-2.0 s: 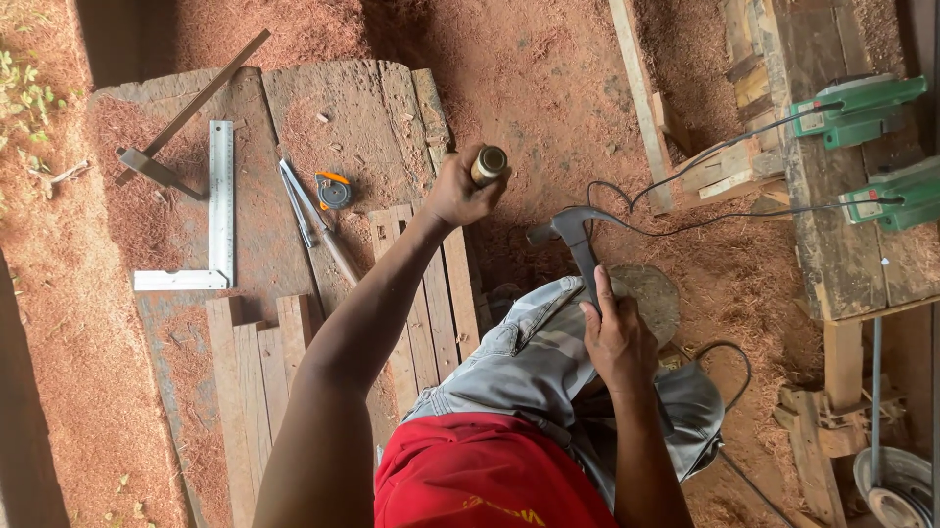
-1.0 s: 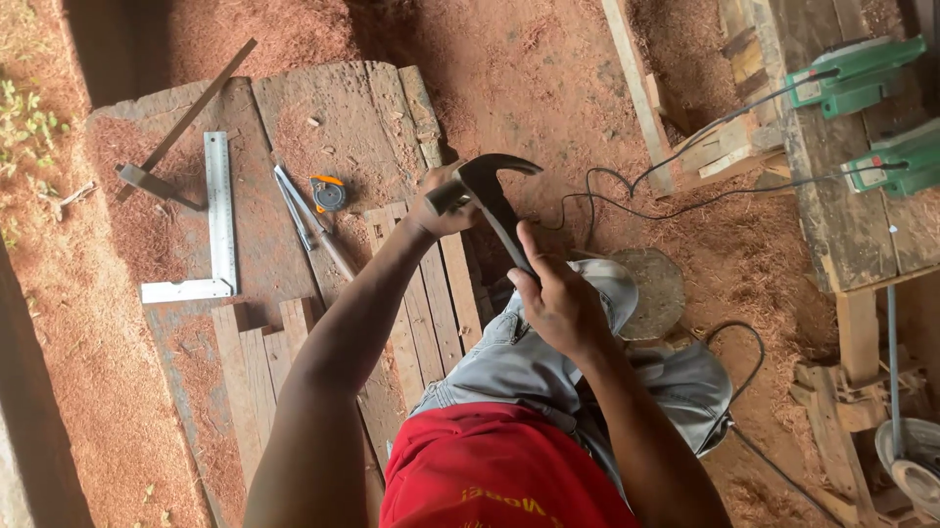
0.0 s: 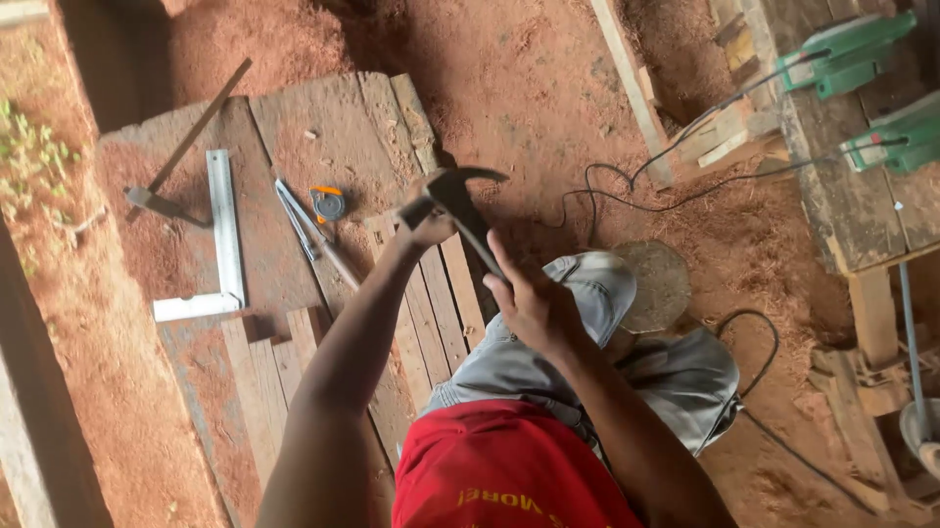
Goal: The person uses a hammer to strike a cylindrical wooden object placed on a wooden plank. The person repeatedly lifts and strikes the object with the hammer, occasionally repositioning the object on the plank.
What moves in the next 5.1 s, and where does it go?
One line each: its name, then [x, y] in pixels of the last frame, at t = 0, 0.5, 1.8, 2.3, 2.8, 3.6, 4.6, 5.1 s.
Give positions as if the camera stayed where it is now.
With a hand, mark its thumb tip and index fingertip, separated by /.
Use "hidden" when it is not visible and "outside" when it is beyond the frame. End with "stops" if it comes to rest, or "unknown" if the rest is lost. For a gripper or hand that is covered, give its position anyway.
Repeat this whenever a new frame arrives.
black claw hammer: [485, 246] [587, 261] [594, 263] [592, 266] [582, 256] [585, 257] [575, 248] [518, 280]
wide chisel with metal-ringed wooden handle: [446, 209] [456, 214] [332, 325] [293, 333] stops
narrow chisel with wooden handle: [322, 239] [322, 239] [322, 239] [298, 239] [358, 178] [428, 186] [446, 203] [440, 225]
left hand: [465, 209]/[461, 208] [456, 183]/[444, 195] [342, 331]/[369, 313] [325, 280]/[343, 258] [375, 142]/[367, 173] [449, 178]/[440, 181] [464, 189]/[452, 201] [468, 217]/[453, 213]
right hand: [496, 286]/[500, 238] [577, 278]/[602, 241] [581, 268]/[605, 234] [579, 269]/[605, 234] [570, 268]/[595, 228] [570, 271]/[593, 232] [559, 283]/[591, 238] [514, 309]/[532, 266]

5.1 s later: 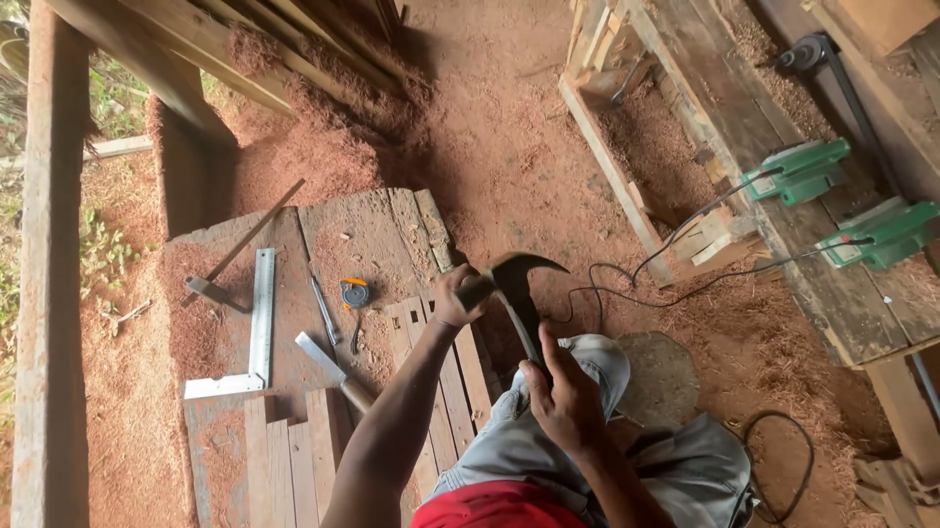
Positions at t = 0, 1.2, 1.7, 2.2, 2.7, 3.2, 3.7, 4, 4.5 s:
black claw hammer: [529, 334] [579, 317] [566, 328] [570, 326] [567, 325] [585, 311] [548, 336] [595, 327] [592, 328]
narrow chisel with wooden handle: [464, 290] [453, 259] [430, 223] [427, 220] [428, 241] [459, 279] [464, 293] [459, 246] [465, 355]
left hand: [489, 286]/[476, 282] [471, 246]/[467, 259] [435, 206]/[444, 224] [453, 196]/[436, 211] [443, 222]/[439, 235] [477, 262]/[463, 278] [472, 271]/[474, 274] [482, 223]/[477, 230] [478, 380]/[479, 362]
right hand: [525, 361]/[541, 322] [567, 335]/[588, 299] [559, 347]/[576, 309] [561, 344]/[582, 308] [559, 345]/[579, 309] [569, 336]/[591, 293] [545, 355]/[555, 313] [585, 337]/[606, 304] [584, 344]/[604, 309]

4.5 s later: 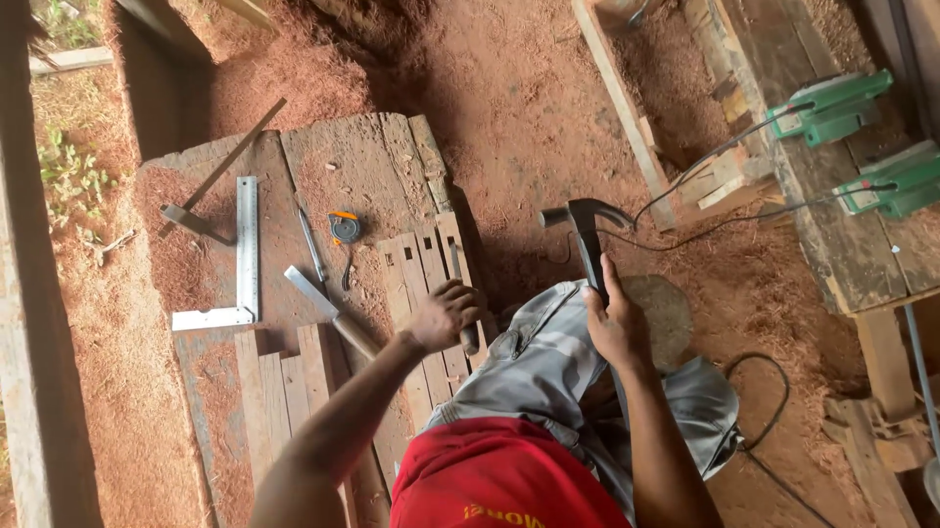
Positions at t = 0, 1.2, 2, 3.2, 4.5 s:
black claw hammer: [595, 273] [597, 278] [654, 260] [608, 273] [558, 293]
narrow chisel with wooden handle: [461, 299] [427, 191] [463, 216] [412, 168] [325, 313]
left hand: [476, 325]/[477, 307] [464, 182]/[441, 201] [496, 212]/[477, 221] [383, 152]/[408, 157] [541, 405]/[541, 364]
right hand: [587, 289]/[608, 253] [589, 292]/[613, 259] [613, 297]/[658, 251] [572, 296]/[603, 260] [543, 306]/[581, 263]

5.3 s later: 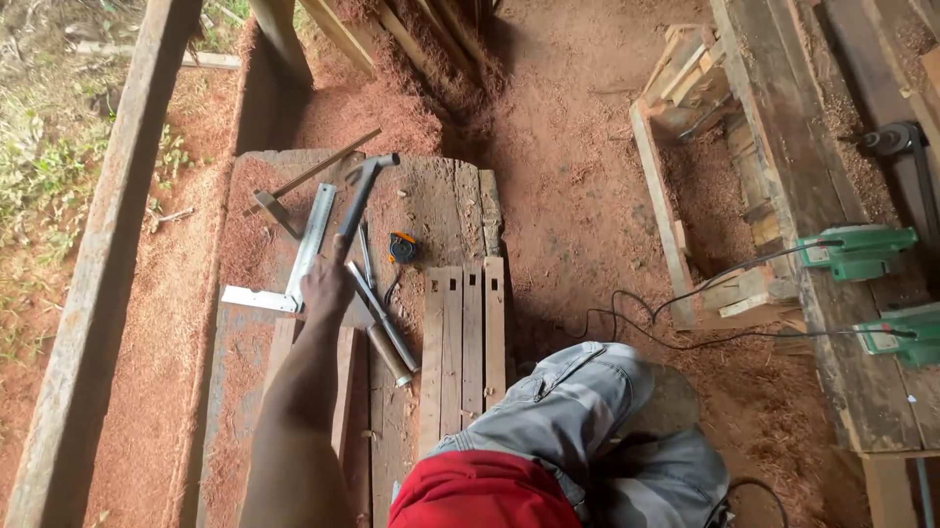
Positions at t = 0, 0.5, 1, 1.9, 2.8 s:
black claw hammer: [350, 223] [337, 201] [378, 209] stops
octagonal wooden stool: [667, 402] [667, 402] [667, 402] [667, 402] [700, 432]
left hand: [337, 268]/[338, 232] [325, 267]/[322, 253] [451, 409]/[453, 395] [474, 404]/[471, 352] [471, 395]/[463, 353]

